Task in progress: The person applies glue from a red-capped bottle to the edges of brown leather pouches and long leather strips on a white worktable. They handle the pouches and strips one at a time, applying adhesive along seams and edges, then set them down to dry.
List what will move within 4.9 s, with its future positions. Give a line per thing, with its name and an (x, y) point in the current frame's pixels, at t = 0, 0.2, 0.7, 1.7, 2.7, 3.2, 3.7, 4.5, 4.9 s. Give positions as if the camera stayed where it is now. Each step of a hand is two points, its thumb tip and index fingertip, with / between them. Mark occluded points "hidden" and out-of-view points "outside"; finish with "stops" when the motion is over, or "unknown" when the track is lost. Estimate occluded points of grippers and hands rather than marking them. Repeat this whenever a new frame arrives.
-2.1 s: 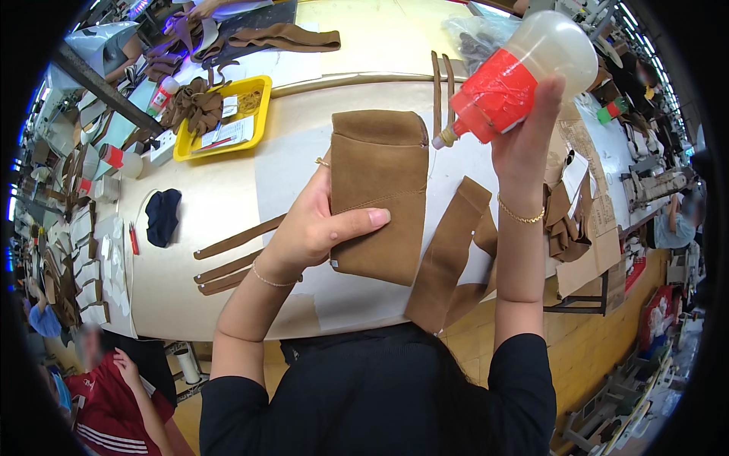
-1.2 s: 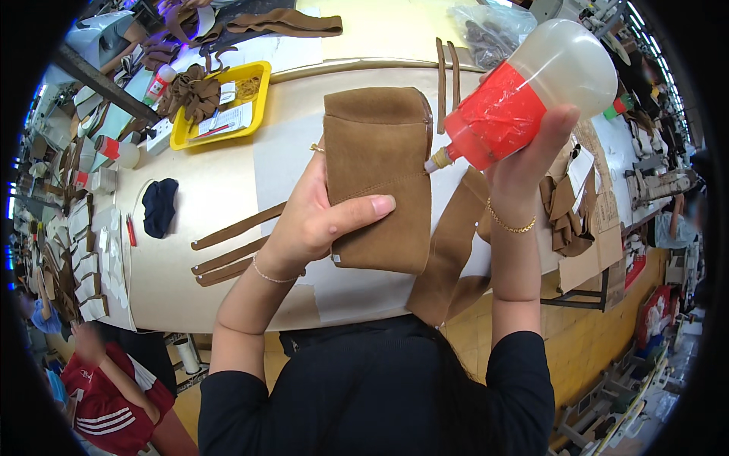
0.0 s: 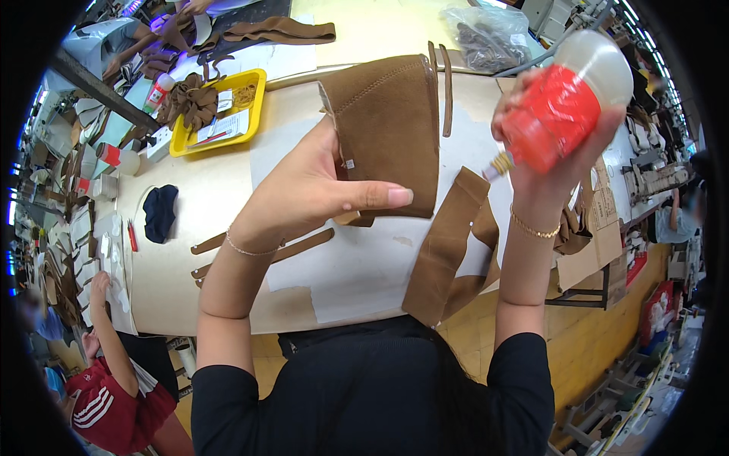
glue bottle with red tape: (564, 103) (540, 44) (519, 45) (526, 135) (509, 157) (512, 159) (546, 167) (547, 187) (518, 154)
brown leather pouch piece: (384, 137) (396, 161) (388, 169) (374, 156) outside (386, 34) stops
brown leather pouch piece: (450, 245) (450, 245) (450, 245) (450, 245) (450, 245) (450, 245) (450, 245) (500, 244) (545, 225)
left hand: (409, 189)/(395, 117) (410, 215)/(406, 125) (404, 223)/(402, 131) (392, 193)/(386, 121) outside (373, 52)/(352, 44) (430, 205)/(426, 188) (478, 187)/(475, 190) (454, 136)/(439, 129)
right hand: (624, 117)/(538, 67) (594, 56)/(536, 22) (577, 51)/(517, 15) (581, 175)/(482, 109) (537, 157)/(494, 151) (538, 159)/(496, 154) (573, 173)/(535, 157) (576, 179)/(532, 178) (547, 136)/(499, 158)

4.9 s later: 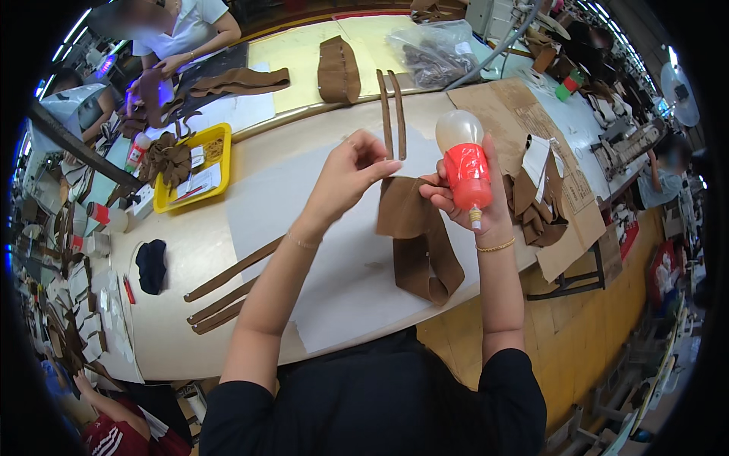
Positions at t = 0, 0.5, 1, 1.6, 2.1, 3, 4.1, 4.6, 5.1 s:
glue bottle with red tape: (465, 163) (462, 143) (432, 215) (451, 196) (454, 115) (444, 88) (393, 72) (360, 77) (358, 81)
brown leather pouch piece: (416, 228) (380, 182) (354, 198) (352, 223) (356, 230) (350, 236) (351, 237) (356, 243) (357, 244)
left hand: (397, 161)/(384, 157) (316, 192)/(380, 194) (304, 143)/(337, 142) (332, 208)/(341, 185) (353, 257)/(353, 203) (327, 245)/(336, 203) (342, 283)/(337, 215) (345, 294)/(341, 224) (347, 293)/(343, 224)
right hand: (492, 138)/(445, 172) (497, 115)/(441, 144) (463, 186)/(412, 224) (486, 179)/(437, 185) (498, 105)/(445, 90) (507, 64)/(418, 70) (439, 48)/(382, 49) (393, 30)/(340, 32) (385, 39)/(342, 48)

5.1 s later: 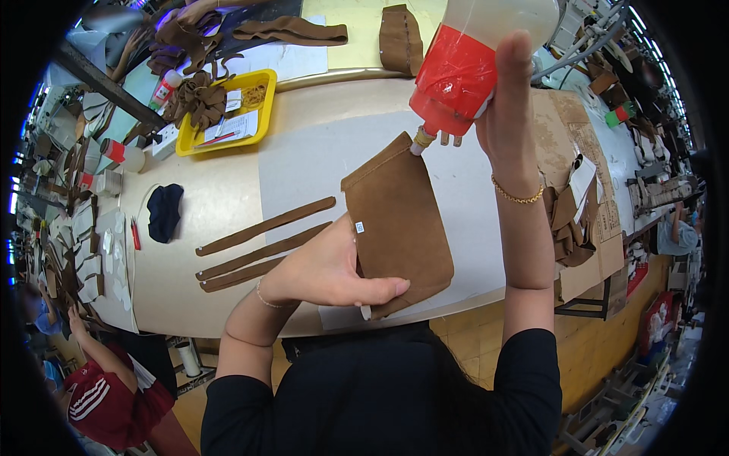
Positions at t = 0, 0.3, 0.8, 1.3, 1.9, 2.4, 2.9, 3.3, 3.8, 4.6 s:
glue bottle with red tape: (473, 59) (476, 64) (497, 97) (474, 58) (494, 103) (513, 144) (555, 141) (528, 85) (467, 74) (474, 120)
brown leather pouch piece: (398, 225) (398, 225) (395, 221) (401, 226) (393, 218) (389, 215) (388, 214) (375, 196) stops
left hand: (405, 287)/(406, 207) (406, 286)/(411, 207) (404, 276)/(408, 199) (408, 284)/(413, 206) (403, 273)/(403, 192) (400, 266)/(405, 195) (366, 196)/(382, 172) (381, 195)/(386, 169) (355, 195)/(368, 196) (356, 183)/(371, 184)
right hand: (529, 30)/(453, 18) (533, 50)/(464, 37) (543, 106)/(479, 46) (546, 49)/(471, 20) (551, 102)/(484, 55) (555, 164)/(482, 107) (618, 139)/(520, 130) (594, 93)/(512, 48) (520, 54)/(467, 34) (514, 116)/(451, 125)

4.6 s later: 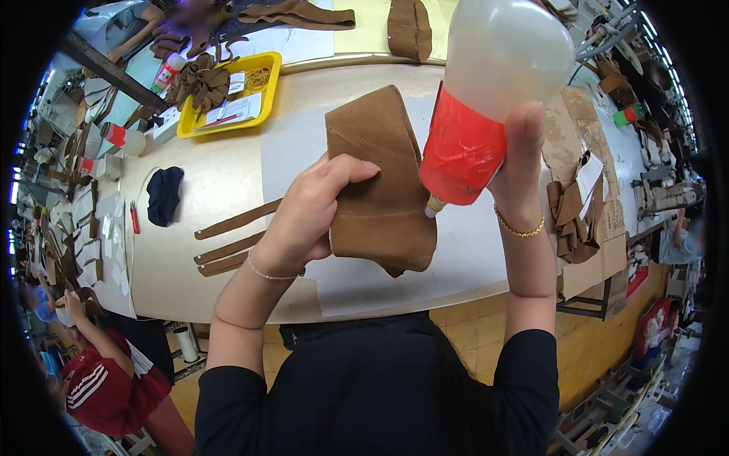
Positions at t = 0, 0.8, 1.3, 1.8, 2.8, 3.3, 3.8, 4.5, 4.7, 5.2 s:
glue bottle with red tape: (487, 103) (510, 71) (506, 70) (499, 89) (555, 100) (542, 45) (526, 62) (536, 66) (528, 56) (528, 102)
brown leather pouch piece: (382, 182) (389, 185) (387, 184) (384, 182) (389, 191) (401, 213) (400, 209) (397, 207) (397, 208) (389, 201)
left hand: (360, 165)/(376, 167) (389, 207)/(392, 158) (387, 218)/(384, 157) (386, 214)/(383, 147) (400, 230)/(405, 179) (414, 279)/(420, 190) (416, 276)/(421, 189) (414, 270)/(417, 181) (413, 272)/(416, 179) (409, 263)/(414, 180)
right hand: (531, 99)/(462, 108) (516, 114)/(482, 61) (522, 74)/(477, 70) (530, 95)/(476, 84) (610, 95)/(524, 70) (619, 61)/outside (591, 59)/(517, 15) (602, 79)/(533, 30) (593, 53)/(528, 9) (589, 110)/(507, 54)

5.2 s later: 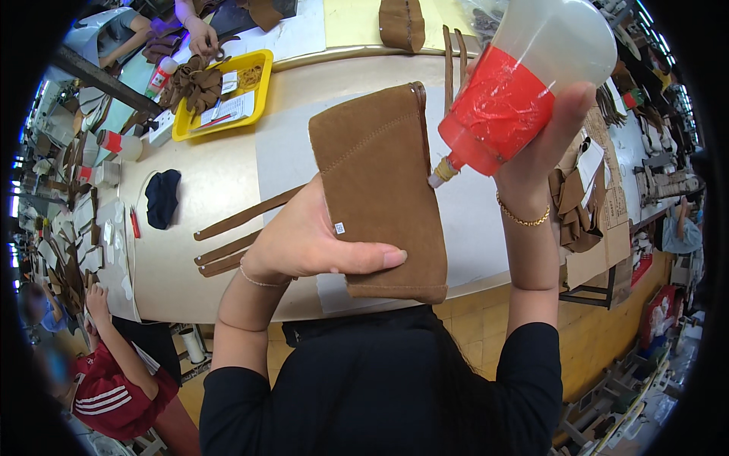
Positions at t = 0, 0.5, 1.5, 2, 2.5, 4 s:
glue bottle with red tape: (522, 85) (529, 129) (517, 50) (519, 93) (522, 141) (454, 36)
brown leather pouch piece: (380, 194) (378, 189) (381, 199) (375, 196) (369, 193) (318, 137)
left hand: (403, 257)/(406, 171) (402, 250)/(405, 169) (401, 261)/(401, 169) (397, 256)/(399, 170) (392, 246)/(389, 158) (244, 176)/(283, 137)
right hand: (586, 90)/(498, 38) (577, 162)/(495, 90) (602, 53)/(524, 2) (579, 105)/(491, 51) (592, 187)/(480, 110) (487, 18)/(433, 25)

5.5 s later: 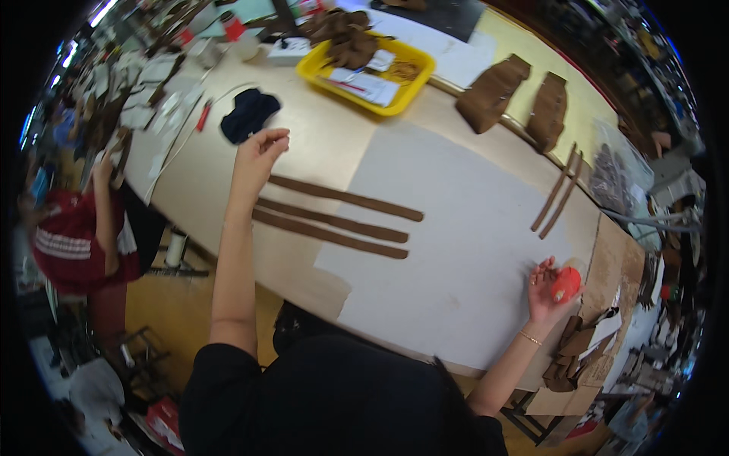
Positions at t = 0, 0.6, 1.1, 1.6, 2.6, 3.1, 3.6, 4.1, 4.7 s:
glue bottle with red tape: (567, 282) (552, 286) (552, 283) (552, 284) (556, 289) (557, 290) (557, 289) (540, 252) (548, 261)
long brown leather strip: (344, 197) (344, 197) (365, 205) (374, 211) (490, 332) (460, 248) (460, 251) (458, 247) (455, 241)
left hand: (285, 141)/(286, 134) (262, 174)/(255, 156) (253, 165)/(249, 158) (254, 162)/(250, 157) (501, 282)/(504, 264) (448, 164)/(451, 154) (447, 165)/(448, 161) (442, 158)/(445, 155) (455, 97)/(450, 112)
right hand: (588, 284)/(560, 270) (571, 293)/(551, 270) (572, 294)/(549, 270) (572, 295)/(549, 273) (575, 298)/(554, 279) (575, 297)/(553, 281) (575, 297)/(553, 280) (567, 257)/(527, 240) (571, 267)/(541, 254)

